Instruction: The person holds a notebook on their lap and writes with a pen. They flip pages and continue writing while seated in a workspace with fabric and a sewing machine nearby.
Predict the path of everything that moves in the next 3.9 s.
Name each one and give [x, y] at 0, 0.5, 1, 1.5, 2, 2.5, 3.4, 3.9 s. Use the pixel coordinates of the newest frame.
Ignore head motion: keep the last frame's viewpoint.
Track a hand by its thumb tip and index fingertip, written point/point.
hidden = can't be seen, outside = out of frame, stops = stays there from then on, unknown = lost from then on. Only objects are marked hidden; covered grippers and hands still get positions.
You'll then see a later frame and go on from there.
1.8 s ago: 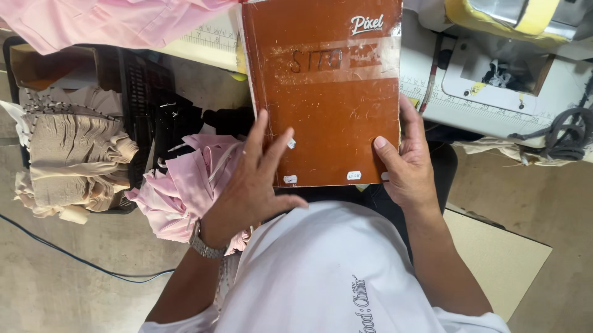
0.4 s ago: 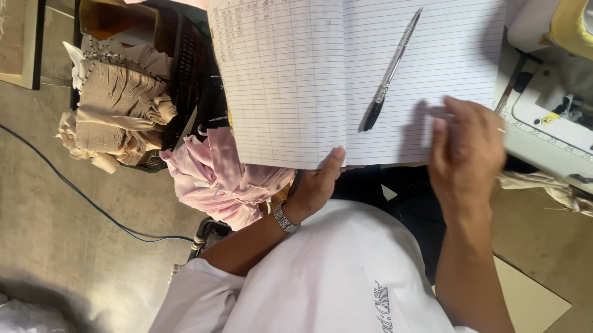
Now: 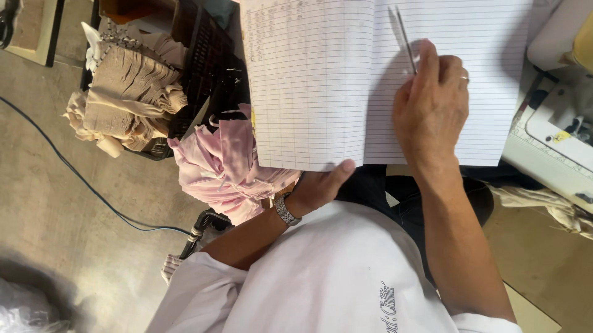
brown-covered lined notebook: [372, 69] [382, 75] [386, 76] [387, 85] [386, 80] [386, 78] [362, 83] [366, 83]
clear ballpoint pen with black cap: [408, 48] [366, 124] [372, 132] [382, 136] [477, 151] [502, 166] [521, 159] [476, 126]
left hand: [354, 166]/[324, 180] [344, 131]/[342, 110] [355, 136]/[346, 117] [365, 147]/[355, 120] [366, 143]/[364, 126] [382, 145]/[375, 114] [377, 156]/[385, 158] [379, 158]/[379, 147]
right hand: [423, 83]/[425, 52] [351, 145]/[361, 114] [360, 149]/[378, 118] [375, 143]/[389, 116] [450, 155]/[510, 136] [475, 178]/[523, 151] [519, 171]/[514, 153] [484, 103]/[494, 78]

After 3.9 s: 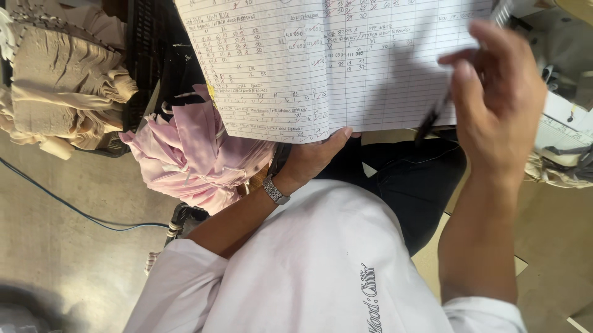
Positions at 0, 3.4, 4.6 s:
brown-covered lined notebook: [328, 51] [337, 60] [325, 68]
clear ballpoint pen with black cap: [452, 91] [393, 32] hidden
left hand: [351, 135]/[351, 123] [358, 133]/[356, 119] [347, 121]/[363, 144]

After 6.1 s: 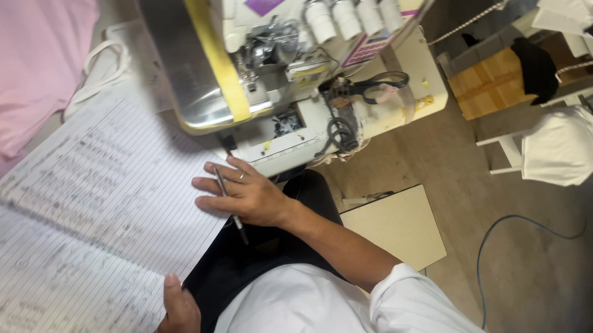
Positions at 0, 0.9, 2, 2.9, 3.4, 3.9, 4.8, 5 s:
brown-covered lined notebook: [79, 231] [106, 210] [88, 246] [103, 236] [128, 228] [123, 235] [120, 240] [120, 239]
clear ballpoint pen with black cap: [230, 203] [220, 186] [243, 185] [241, 186] [219, 248] [202, 215] [196, 248] [193, 246]
left hand: [181, 278]/[169, 267] [172, 260]/[152, 254] [162, 265]/[161, 285] [180, 258]/[151, 249] [198, 253]/[173, 245] [173, 255]/[167, 257] [163, 261]/[169, 258] [164, 260]/[162, 256]
right hand: [206, 208]/[203, 204] [223, 181]/[200, 184] [219, 193]/[217, 186] [221, 187]/[220, 182] [196, 258]/[196, 243] [159, 228]/[165, 220] [145, 259]/[152, 248] [146, 255]/[154, 242]

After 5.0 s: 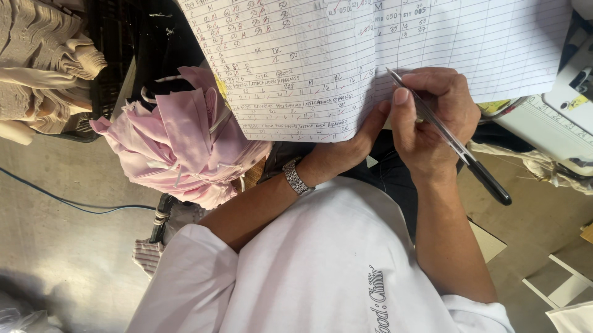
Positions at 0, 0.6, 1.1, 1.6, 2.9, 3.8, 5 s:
clear ballpoint pen with black cap: [448, 136] [439, 129] [441, 128] [448, 125] [457, 134] [455, 128] [461, 124]
left hand: [389, 110]/[381, 102] [384, 104]/[379, 108] [385, 104]/[378, 112] [384, 104]/[379, 106] [388, 108]/[380, 88] [390, 108]/[389, 94] [391, 108]/[390, 93]
right hand: [405, 94]/[413, 87] [394, 86]/[407, 85] [390, 85]/[399, 84] [397, 83]/[408, 81] [413, 88]/[419, 86] [407, 82]/[418, 82] [415, 77]/[423, 79]

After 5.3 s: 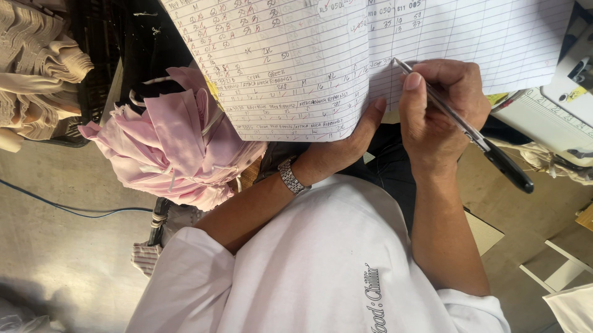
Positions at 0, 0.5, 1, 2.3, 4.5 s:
brown-covered lined notebook: [369, 41] [368, 40] [369, 40] [313, 30] [291, 19]
clear ballpoint pen with black cap: [463, 125] [461, 125] [478, 127] [550, 82] hidden
left hand: [388, 109]/[384, 93] [388, 108]/[388, 92] [385, 112]/[384, 98] [345, 150]/[338, 125] [322, 146]/[310, 124]
right hand: [415, 78]/[423, 78] [415, 77]/[423, 78] [426, 81]/[431, 82] [545, 36]/[574, 5] unknown

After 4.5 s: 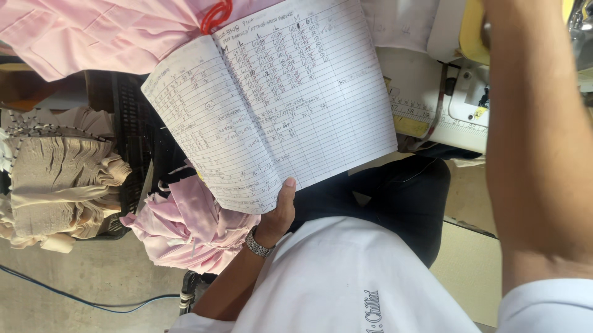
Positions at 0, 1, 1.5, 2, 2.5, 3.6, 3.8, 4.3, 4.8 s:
brown-covered lined notebook: [254, 111] [256, 116] [264, 105] [257, 112] [245, 117] [276, 97] [277, 98] [288, 103] [290, 105]
clear ballpoint pen with black cap: hidden [412, 147] [409, 105] [381, 95] [398, 120] [442, 145] [483, 158] [399, 133] [402, 136]
left hand: [298, 190]/[281, 174] [304, 205]/[298, 197] [306, 179]/[308, 175] [300, 186]/[299, 183] [298, 196]/[292, 192] [320, 169]/[320, 163] [323, 170]/[322, 163] [330, 168]/[328, 161] [330, 164]/[330, 154]

